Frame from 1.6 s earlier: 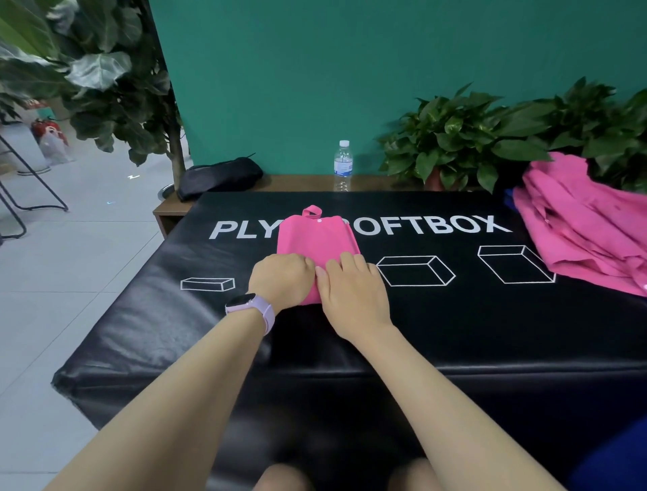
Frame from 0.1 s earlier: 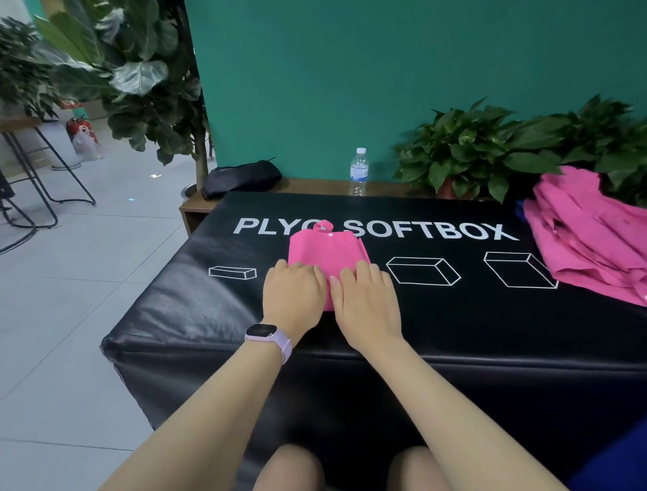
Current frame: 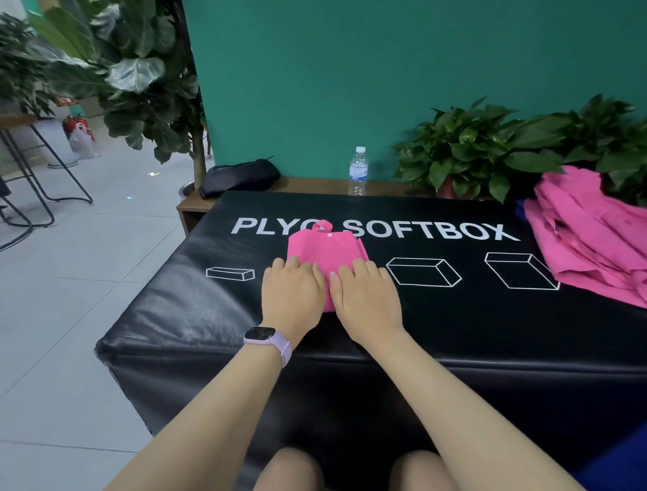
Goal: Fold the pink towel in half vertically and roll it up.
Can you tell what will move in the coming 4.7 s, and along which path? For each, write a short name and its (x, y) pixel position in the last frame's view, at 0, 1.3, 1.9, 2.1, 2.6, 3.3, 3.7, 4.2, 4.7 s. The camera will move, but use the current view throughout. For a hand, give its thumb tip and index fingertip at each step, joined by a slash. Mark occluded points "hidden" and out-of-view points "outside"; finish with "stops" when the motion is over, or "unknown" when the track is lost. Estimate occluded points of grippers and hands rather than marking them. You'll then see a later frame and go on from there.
pink towel: (327, 268) (334, 276) (329, 276) (326, 274) (322, 266) (325, 311) (323, 305) (333, 293) (339, 282)
left hand: (306, 272)/(307, 283) (316, 284)/(312, 295) (308, 269)/(309, 278) (307, 258)/(307, 274) (304, 246)/(305, 265) (307, 285)/(308, 300) (308, 281)/(305, 288) (308, 283)/(315, 279) (321, 258)/(321, 266)
right hand: (339, 270)/(349, 289) (341, 278)/(347, 288) (337, 279)/(346, 293) (342, 265)/(348, 287) (340, 248)/(350, 268) (354, 288)/(345, 291) (349, 296)/(350, 300) (347, 270)/(347, 271) (342, 245)/(350, 267)

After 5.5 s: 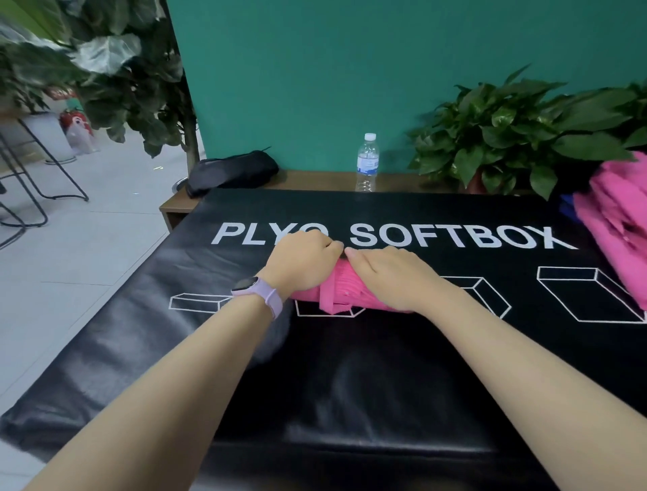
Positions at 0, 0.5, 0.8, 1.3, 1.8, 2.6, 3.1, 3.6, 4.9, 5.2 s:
pink towel: (346, 285) (340, 268) (364, 254) (370, 240) (376, 231) (366, 239) (355, 239) (368, 204) (394, 206) (374, 207)
left hand: (330, 240)/(319, 262) (340, 222)/(341, 243) (346, 217)/(353, 237) (348, 206)/(342, 209) (357, 225)/(349, 228) (334, 202)/(337, 222) (329, 214)/(327, 225) (344, 216)/(332, 218) (350, 203)/(362, 204) (331, 193)/(338, 200)
right hand: (352, 257)/(361, 274) (342, 292)/(351, 261) (358, 273)/(361, 239) (368, 261)/(367, 211) (377, 253)/(378, 199) (373, 261)/(364, 213) (369, 253)/(358, 213) (365, 229)/(385, 179) (379, 222)/(408, 183) (362, 229)/(391, 187)

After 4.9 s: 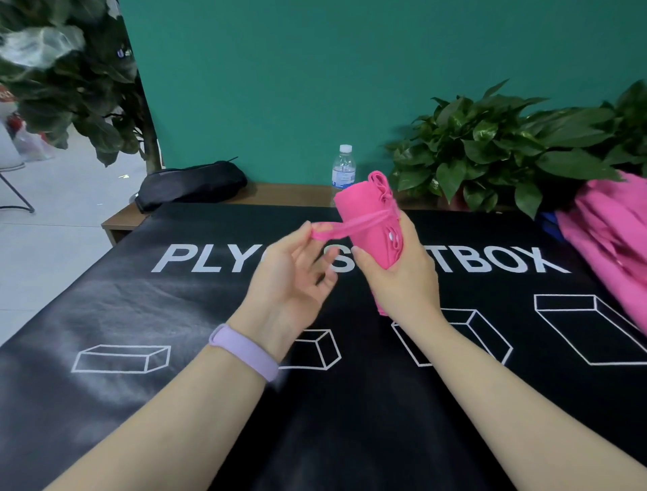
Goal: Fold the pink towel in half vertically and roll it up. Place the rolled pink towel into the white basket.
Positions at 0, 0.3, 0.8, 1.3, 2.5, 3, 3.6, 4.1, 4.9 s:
pink towel: (376, 231) (352, 232) (351, 233) (358, 231) (361, 262) (363, 263) (557, 299) outside hidden
left hand: (321, 227)/(336, 229) (298, 215)/(306, 223) (307, 227)/(319, 233) (331, 246)/(331, 252) (338, 227)/(342, 256) (345, 248)/(363, 245) (572, 274)/(555, 297) unknown
right hand: (357, 249)/(391, 202) (337, 258)/(372, 208) (333, 260)/(370, 211) (338, 257)/(375, 207) (372, 234)/(343, 247) (373, 238)/(359, 251) (611, 262)/(574, 308) outside unknown

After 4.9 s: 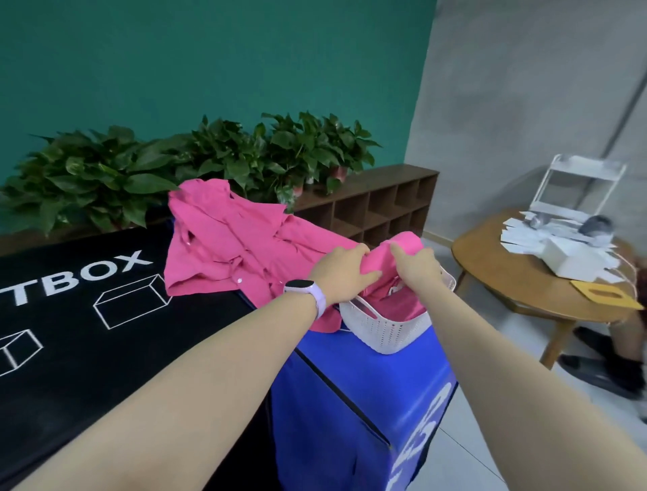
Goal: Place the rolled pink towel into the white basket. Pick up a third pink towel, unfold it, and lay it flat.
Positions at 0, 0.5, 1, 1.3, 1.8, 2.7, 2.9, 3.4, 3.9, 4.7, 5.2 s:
pink towel: (384, 261) (384, 281) (379, 286) (379, 286) (379, 286) (379, 286) (379, 286) hidden hidden hidden hidden
pink towel: (253, 243) (253, 243) (253, 243) (240, 229) (222, 234) outside outside outside outside outside outside
left hand: (378, 272)/(368, 254) (374, 288)/(375, 282) (269, 236)/(269, 228) (235, 263)/(228, 257) (217, 271)/(224, 270) (62, 292)/(58, 302) outside outside outside outside outside
right hand: (395, 242)/(414, 260) (388, 266)/(414, 280) (327, 223)/(338, 212) (257, 255)/(269, 245) (271, 255)/(277, 263) (151, 308)/(148, 288) (72, 371)/(84, 316) outside (18, 358)/(12, 323) outside outside

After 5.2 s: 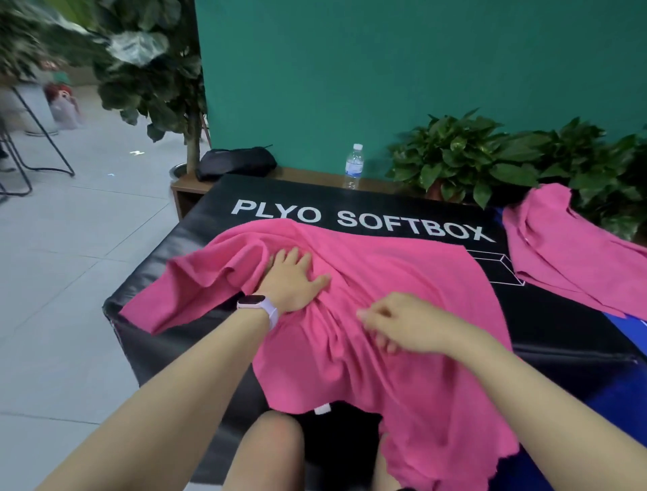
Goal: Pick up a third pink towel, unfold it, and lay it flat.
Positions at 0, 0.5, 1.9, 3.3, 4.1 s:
pink towel: (354, 319) (342, 322) (348, 327) (353, 302) (354, 306)
left hand: (326, 274)/(307, 253) (286, 251)/(278, 238) (267, 250)/(244, 244) (288, 222)/(284, 224) (325, 254)/(311, 238)
right hand: (357, 313)/(380, 334) (338, 261)/(347, 246) (367, 229)/(373, 241) (384, 219)/(383, 219) (429, 211)/(438, 217)

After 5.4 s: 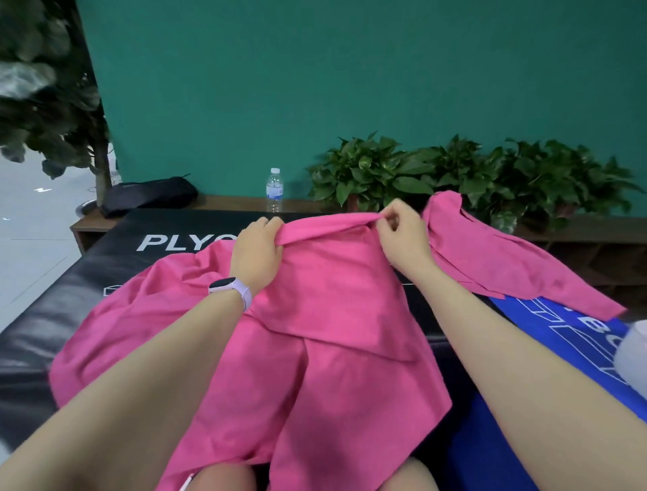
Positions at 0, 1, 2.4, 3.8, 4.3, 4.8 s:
pink towel: (293, 339) (292, 332) (300, 339) (271, 336) (272, 323) (273, 312)
left hand: (270, 245)/(278, 237) (257, 244)/(264, 243) (352, 308)/(342, 311) (225, 290)/(194, 274) (255, 260)/(252, 247) (223, 291)/(191, 278)
right hand: (383, 221)/(382, 224) (377, 268)/(396, 273) (435, 232)/(441, 234) (305, 273)/(321, 261) (259, 278)/(273, 256) (268, 252)/(289, 239)

